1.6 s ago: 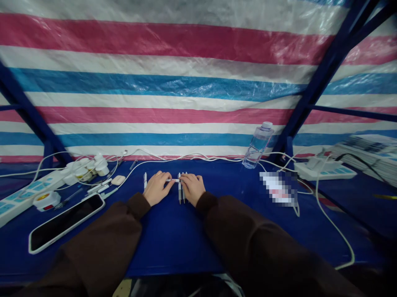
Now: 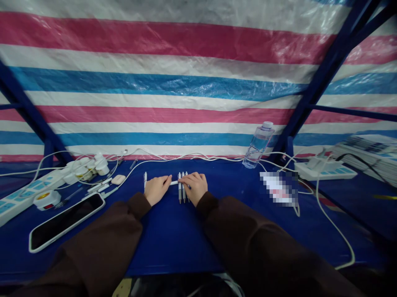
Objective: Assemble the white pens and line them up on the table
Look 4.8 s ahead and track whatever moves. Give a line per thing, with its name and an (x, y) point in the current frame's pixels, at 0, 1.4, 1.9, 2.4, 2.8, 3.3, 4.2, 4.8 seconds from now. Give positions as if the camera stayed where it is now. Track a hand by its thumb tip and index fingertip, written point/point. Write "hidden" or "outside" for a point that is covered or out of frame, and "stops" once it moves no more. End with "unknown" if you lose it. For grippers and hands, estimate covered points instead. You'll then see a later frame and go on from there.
white pen: (174, 182) (164, 174) (165, 174) (166, 174) (169, 171) (170, 171) (168, 173) (172, 175)
grey pen tip with refill: hidden (191, 165) (192, 165) (190, 166) (188, 166) (187, 174) (185, 178) hidden
left hand: (172, 177)/(168, 188) (165, 172)/(168, 175) (165, 174)/(169, 175) (168, 173)/(170, 175) (169, 171)/(169, 175) (169, 171)/(168, 175) (167, 169)/(169, 175) (170, 171)/(171, 177)
right hand: (183, 181)/(178, 181) (192, 172)/(190, 166) (193, 172)/(190, 169) unknown

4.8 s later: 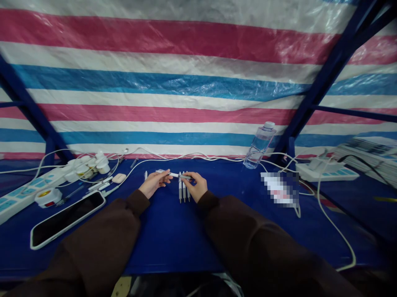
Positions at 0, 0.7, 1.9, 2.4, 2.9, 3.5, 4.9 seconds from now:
white pen: (173, 174) (171, 171) (173, 173) (172, 173) (169, 174) (166, 178) (168, 181)
left hand: (170, 170)/(172, 176) (166, 167)/(167, 172) (170, 170)/(172, 176) (169, 169)/(170, 173) (169, 168)/(169, 171) (167, 168)/(163, 162) (170, 169)/(166, 163)
right hand: (183, 178)/(182, 176) (191, 173)/(188, 175) unknown

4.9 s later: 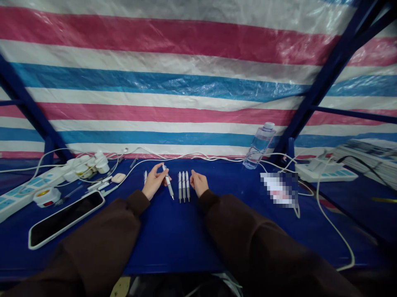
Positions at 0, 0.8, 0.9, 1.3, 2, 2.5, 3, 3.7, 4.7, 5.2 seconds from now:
white pen: (168, 181) (174, 182) (174, 182) (175, 185) stops
white pen: (145, 177) (145, 177) (145, 177) (145, 177) (145, 177) (145, 177) (154, 177) (166, 176) (176, 174) (175, 180)
left hand: (170, 169)/(166, 163) (177, 182)/(178, 177) (176, 182)/(177, 178) (176, 185)/(178, 180) (177, 186)/(179, 181) (178, 187)/(179, 183) (153, 174)/(147, 162) (168, 177)/(174, 174) (173, 176)/(171, 173) (170, 174)/(164, 183)
right hand: (192, 168)/(192, 182) (191, 172)/(190, 181) (190, 173)/(188, 180) (191, 178)/(188, 175) (190, 180)/(188, 176) (190, 180)/(187, 176) (189, 180)/(187, 177) (192, 176)/(192, 167) (189, 172)/(189, 178) (184, 175)/(189, 187)

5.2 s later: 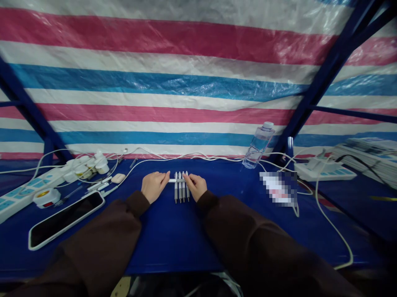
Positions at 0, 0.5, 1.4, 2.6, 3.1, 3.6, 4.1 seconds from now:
white pen: (174, 180) (174, 180) (173, 180) (164, 172) (159, 174) (159, 173) (165, 171)
grey pen tip with refill: hidden hidden hidden (182, 170) (194, 169) stops
left hand: (169, 174)/(164, 183) (169, 174)/(163, 183) (169, 174)/(164, 184) (163, 167)/(162, 180) (161, 168)/(164, 174) (161, 171)/(164, 172) (167, 173)/(166, 171)
right hand: (184, 175)/(188, 187) (185, 174)/(184, 184) (182, 179)/(182, 169) (195, 177)/(187, 171) (195, 171)/(197, 169) (197, 168)/(197, 170) (194, 170)/(195, 168)

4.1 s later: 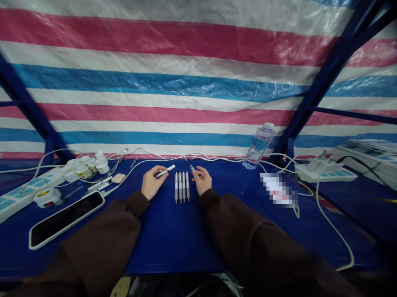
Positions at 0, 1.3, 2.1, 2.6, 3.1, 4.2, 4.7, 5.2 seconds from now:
white pen: (166, 171) (167, 173) (172, 175) stops
grey pen tip with refill: (194, 169) (185, 174) hidden hidden hidden hidden hidden hidden
right hand: (194, 170)/(196, 168) (188, 176)/(186, 176) (183, 177)/(182, 176) (187, 171)/(187, 186) unknown

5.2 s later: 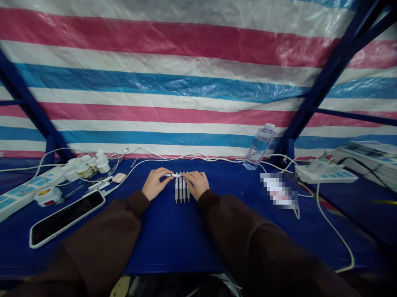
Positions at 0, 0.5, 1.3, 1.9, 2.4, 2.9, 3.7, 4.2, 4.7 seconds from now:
white pen: (174, 175) (162, 167) (165, 171) (171, 173) (174, 175) stops
left hand: (173, 176)/(174, 174) (165, 168)/(163, 167) (167, 169)/(164, 169) (169, 175)/(170, 173) (171, 176)/(172, 175) stops
right hand: (185, 178)/(180, 175) (193, 174)/(188, 169) (191, 173)/(192, 170) (190, 175)/(187, 174) (184, 178)/(182, 176) (182, 179)/(182, 177) (190, 172)/(189, 177) (193, 172)/(191, 179) (190, 169)/(194, 186)

